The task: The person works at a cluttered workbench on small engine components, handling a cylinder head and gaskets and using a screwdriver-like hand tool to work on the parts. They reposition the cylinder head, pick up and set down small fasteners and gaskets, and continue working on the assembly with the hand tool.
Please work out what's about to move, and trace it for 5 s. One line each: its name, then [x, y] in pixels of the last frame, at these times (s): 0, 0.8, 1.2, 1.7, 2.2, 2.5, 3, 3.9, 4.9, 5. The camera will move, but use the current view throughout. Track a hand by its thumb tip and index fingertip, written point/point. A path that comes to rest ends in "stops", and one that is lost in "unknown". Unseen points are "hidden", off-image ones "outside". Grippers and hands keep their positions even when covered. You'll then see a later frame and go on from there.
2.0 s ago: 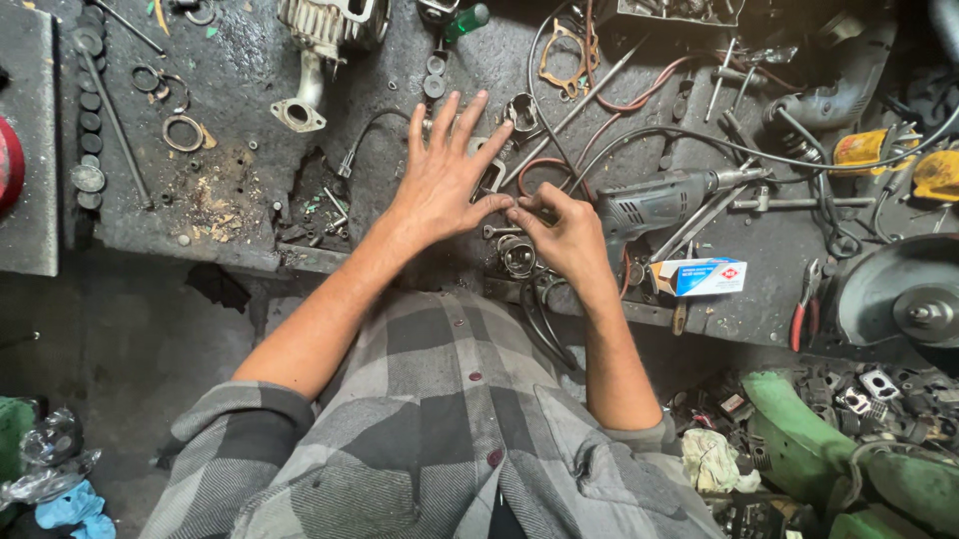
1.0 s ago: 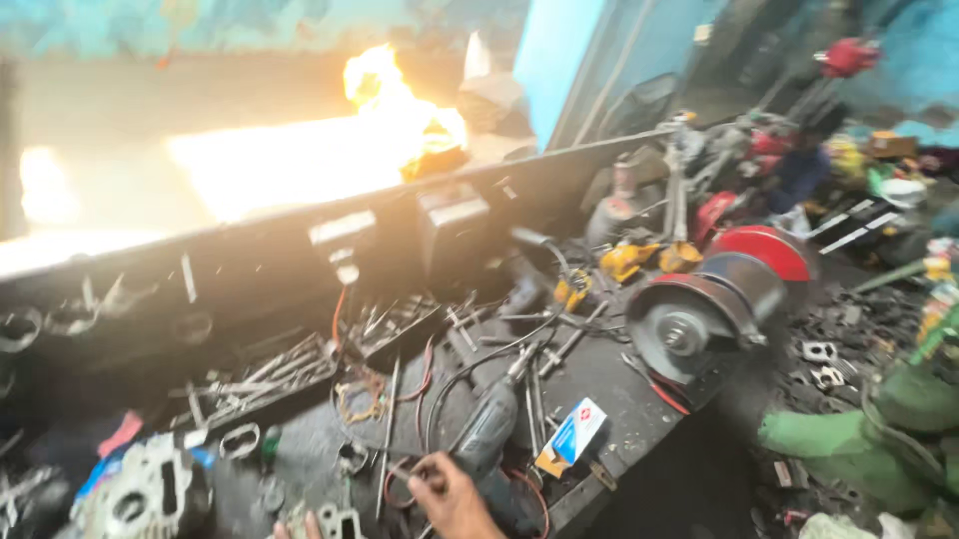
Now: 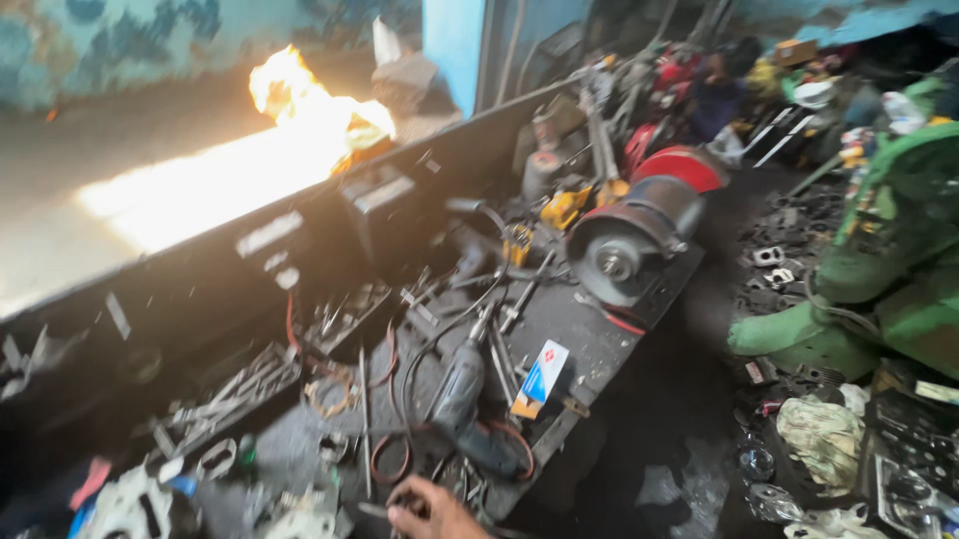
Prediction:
small aluminium cylinder head with black hose: [307, 517] outside outside outside outside outside outside outside outside outside
scraper knife with brown handle: [378, 511] outside outside outside outside outside [393, 530] [384, 519] outside outside
left hand: outside/[309, 492] outside outside outside/[319, 537] [381, 537]/[315, 534] [374, 533]/[313, 529] [370, 532]/[311, 530] [362, 522]/[311, 530] outside outside
right hand: [387, 512]/[389, 504] outside outside outside outside outside outside/[395, 530] [375, 538]/[388, 518] outside outside

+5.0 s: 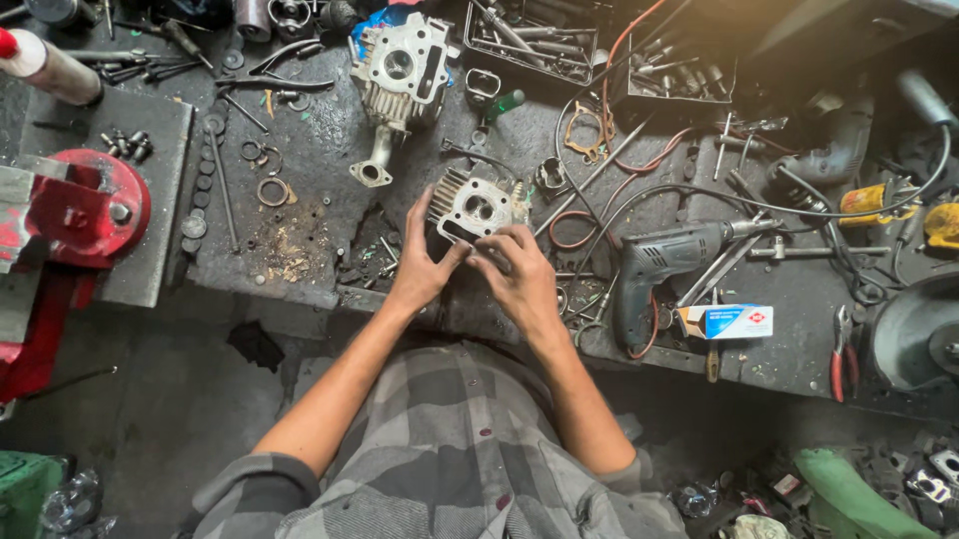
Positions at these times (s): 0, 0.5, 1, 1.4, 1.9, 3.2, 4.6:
small aluminium cylinder head with black hose: [477, 210] [478, 210] [476, 216] [479, 221] [480, 219] [490, 225] [480, 256]
scraper knife with brown handle: [487, 255] [508, 231] [526, 232] [511, 234] [534, 219] [281, 107] [281, 107]
green-handled screwdriver: [503, 106] [503, 106] [503, 106] [503, 106] [503, 106] [509, 102] [710, 285]
left hand: [479, 236]/[431, 170] [485, 207]/[437, 164] [476, 250]/[440, 167] [473, 261]/[440, 181] [474, 263]/[441, 186] [487, 276]/[513, 181] [482, 305]/[502, 233]
right hand: [473, 262]/[485, 243] [497, 234]/[509, 219] [520, 237]/[526, 220] [506, 232]/[512, 220] [515, 223]/[525, 204] [479, 97]/[506, 53] [790, 296]/[714, 299]

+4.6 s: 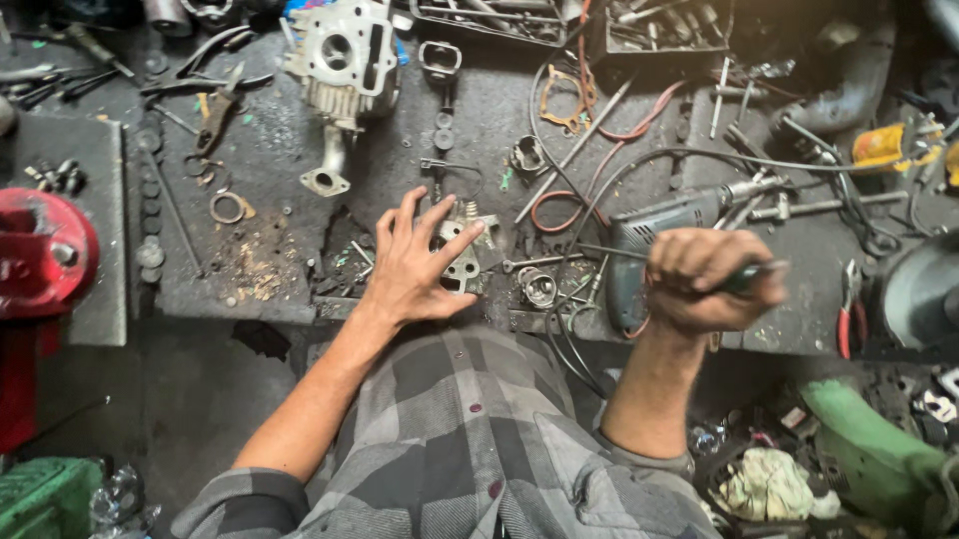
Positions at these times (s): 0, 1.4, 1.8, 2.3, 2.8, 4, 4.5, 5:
small aluminium cylinder head with black hose: [460, 250] [436, 285] [436, 295] [435, 294] [437, 293] [437, 288] [437, 278] [428, 241]
green-handled screwdriver: [704, 269] [516, 241] [511, 246] [513, 259] [507, 272] [512, 322] [491, 275] [466, 207]
left hand: [469, 299]/[480, 225] [461, 300]/[421, 237] [450, 318]/[426, 272] [452, 318]/[425, 272] [454, 310]/[428, 266] [458, 310]/[414, 245] [456, 286]/[418, 231] [425, 252]/[425, 205]
right hand: [792, 279]/[709, 282] [588, 262]/[553, 280] [578, 259]/[546, 284] [591, 278]/[564, 305] [584, 304]/[558, 327] [563, 309]/[578, 312] [525, 320]/[513, 335] [382, 312]/[422, 287]

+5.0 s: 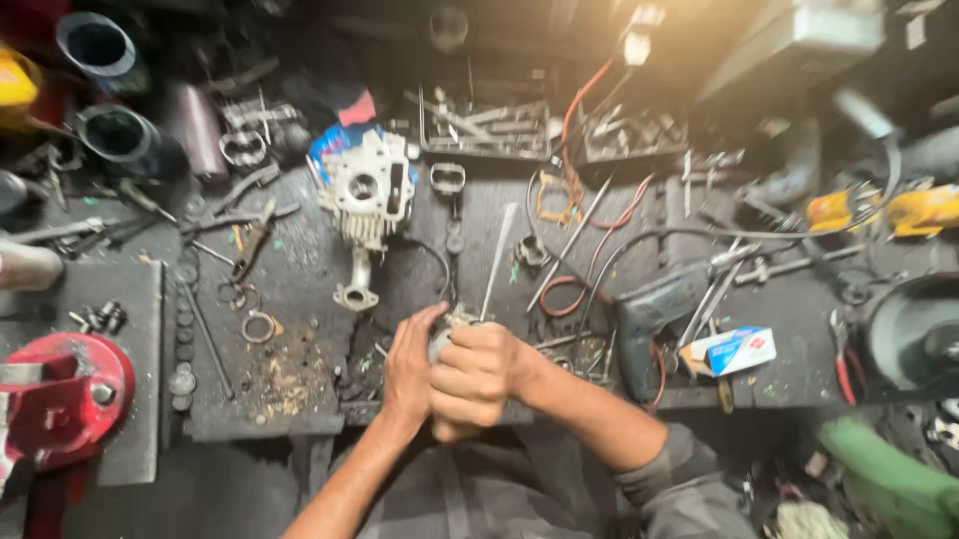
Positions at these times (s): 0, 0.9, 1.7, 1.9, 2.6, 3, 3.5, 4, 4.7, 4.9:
small aluminium cylinder head with black hose: [445, 335] [471, 327] [464, 314] [461, 314] [383, 327] [332, 335] [329, 347] [330, 366] [327, 360] [324, 355]
green-handled screwdriver: [487, 307] [643, 373] [767, 235] [734, 250] stops
finned cylinder block with green gasket: hidden hidden hidden hidden hidden outside outside [596, 172] [466, 268] [463, 271]
left hand: [443, 345]/[441, 302] [496, 349]/[448, 298] [497, 329]/[454, 266] [450, 284]/[461, 254] [324, 298]/[330, 270] [314, 308]/[319, 280] [310, 317]/[318, 286] [358, 387]/[307, 324] [357, 380]/[306, 312] [357, 370]/[305, 309]
right hand: [424, 420]/[456, 389] [649, 364]/[631, 370] [839, 220]/[847, 238] [819, 195]/[854, 194] outside outside outside [660, 168]/[621, 137] [476, 259]/[477, 234] [602, 85]/[590, 52]

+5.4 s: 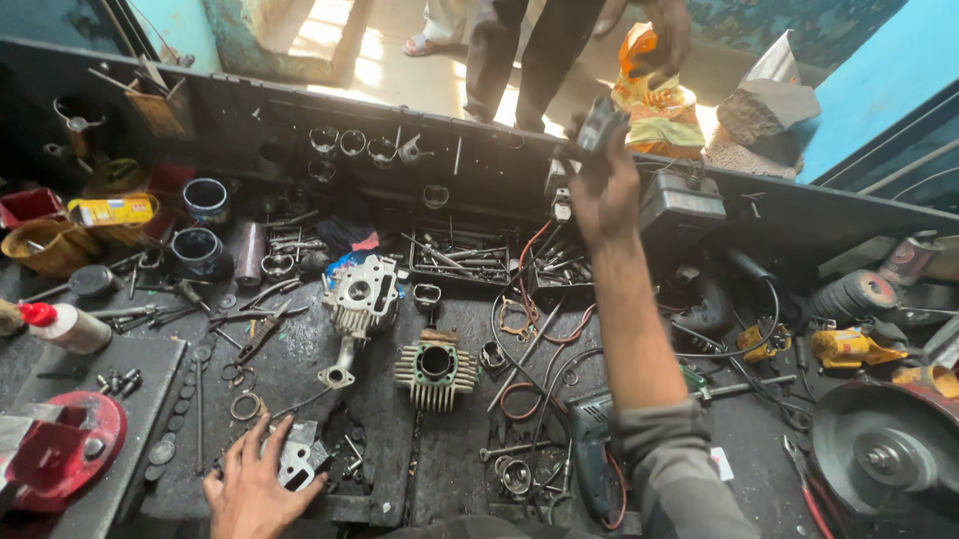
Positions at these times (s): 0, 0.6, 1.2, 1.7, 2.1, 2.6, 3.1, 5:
silver piston: [596, 130] [483, 334] [504, 353] [452, 354] [439, 359] [446, 363] [446, 359] [459, 360]
right hand: [628, 129]/[599, 106] [489, 348]/[484, 304] [534, 350]/[501, 334] [453, 372]/[455, 334] [445, 381]/[435, 337] [454, 381]/[438, 337] [451, 379]/[475, 296] [448, 382]/[469, 334]

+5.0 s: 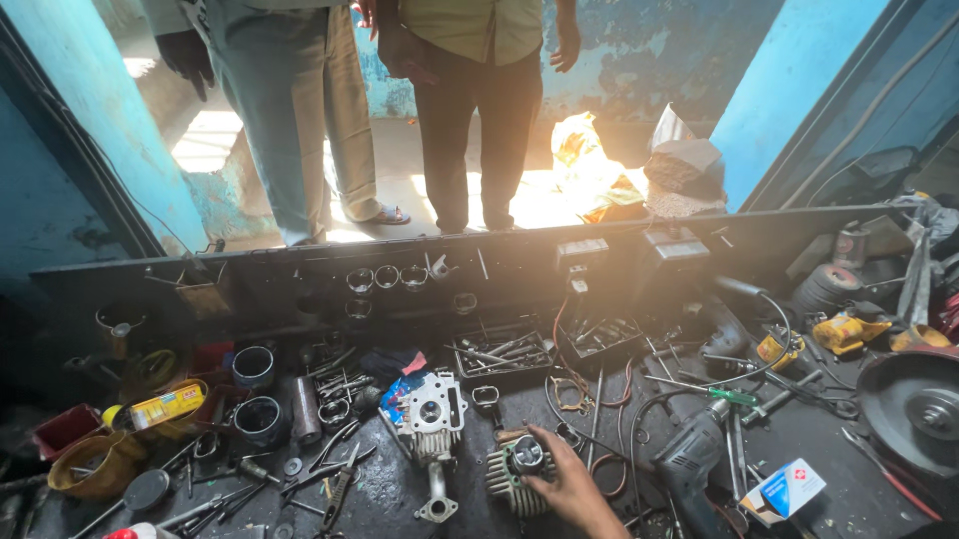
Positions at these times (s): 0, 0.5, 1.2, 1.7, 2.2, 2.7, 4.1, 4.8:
finned cylinder block with green gasket: [517, 475] [517, 475] [517, 475] [517, 475] [517, 475] [517, 475] [519, 464] [526, 402]
silver piston: [527, 454] [522, 453] [523, 450] [531, 456] [539, 345] [504, 344] stops
right hand: [525, 481]/[528, 425] [526, 474]/[505, 438] [533, 473]/[511, 438] [529, 459]/[524, 425] [530, 362]/[530, 333] [503, 333]/[498, 323] [520, 523]/[518, 453] [569, 422]/[562, 394]

